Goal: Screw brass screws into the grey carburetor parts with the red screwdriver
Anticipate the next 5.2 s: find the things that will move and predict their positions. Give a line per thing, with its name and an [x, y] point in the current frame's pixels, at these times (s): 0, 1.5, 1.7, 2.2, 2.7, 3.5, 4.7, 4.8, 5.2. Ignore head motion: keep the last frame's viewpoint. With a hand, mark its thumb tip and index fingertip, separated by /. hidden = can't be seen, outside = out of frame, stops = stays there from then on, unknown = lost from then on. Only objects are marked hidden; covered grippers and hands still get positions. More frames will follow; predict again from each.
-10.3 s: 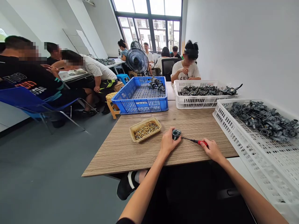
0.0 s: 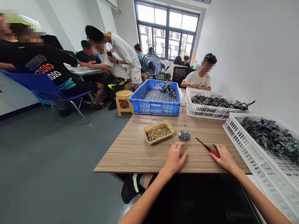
left hand: [186, 153]/[186, 146] [188, 131]/[181, 132] [176, 129]/[173, 130] [159, 130]/[162, 130] [161, 132]/[163, 132] [162, 134]/[163, 134] [161, 131]/[164, 133] stops

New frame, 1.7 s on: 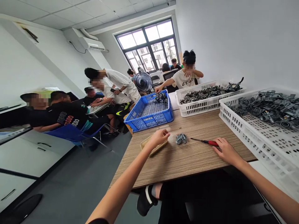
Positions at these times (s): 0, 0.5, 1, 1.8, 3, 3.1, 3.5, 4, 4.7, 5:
left hand: [169, 134]/[168, 135] [155, 140]/[158, 139] [158, 140]/[161, 140] [158, 143]/[160, 142] [157, 140]/[161, 140] [156, 140]/[161, 140] [156, 141]/[160, 141] [156, 141]/[161, 141] [157, 141]/[161, 141] [159, 143]/[161, 143]

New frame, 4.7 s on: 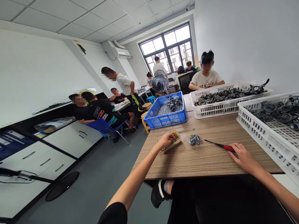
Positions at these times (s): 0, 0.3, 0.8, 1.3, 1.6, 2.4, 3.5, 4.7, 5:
left hand: [170, 140]/[174, 140] [172, 141]/[175, 141] [173, 141]/[174, 142] [180, 139]/[180, 140] [187, 153]/[189, 154] [187, 152]/[189, 154] [193, 143]/[195, 144] [195, 138]/[197, 140] [196, 138]/[198, 139]

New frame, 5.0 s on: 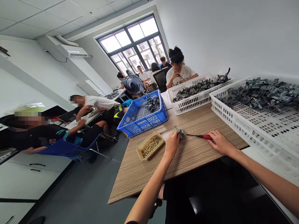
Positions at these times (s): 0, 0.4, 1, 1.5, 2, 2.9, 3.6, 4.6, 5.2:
grey carburetor part: [180, 133] [180, 133] [174, 132] [175, 132] [177, 135] [185, 140] stops
left hand: [178, 134]/[180, 135] [180, 134]/[181, 132] [177, 132]/[172, 129] [175, 129]/[173, 133] [178, 134]/[176, 135] [186, 141]/[184, 140] [186, 141]/[184, 140] [186, 142]/[184, 140] [186, 141]/[184, 138]
right hand: [208, 139]/[206, 137] [208, 139]/[206, 137] [209, 139]/[206, 137] [208, 139]/[206, 137] [208, 139]/[206, 137] [209, 132]/[210, 133] [208, 134]/[207, 134] [207, 135]/[207, 135] [206, 136]/[206, 136]

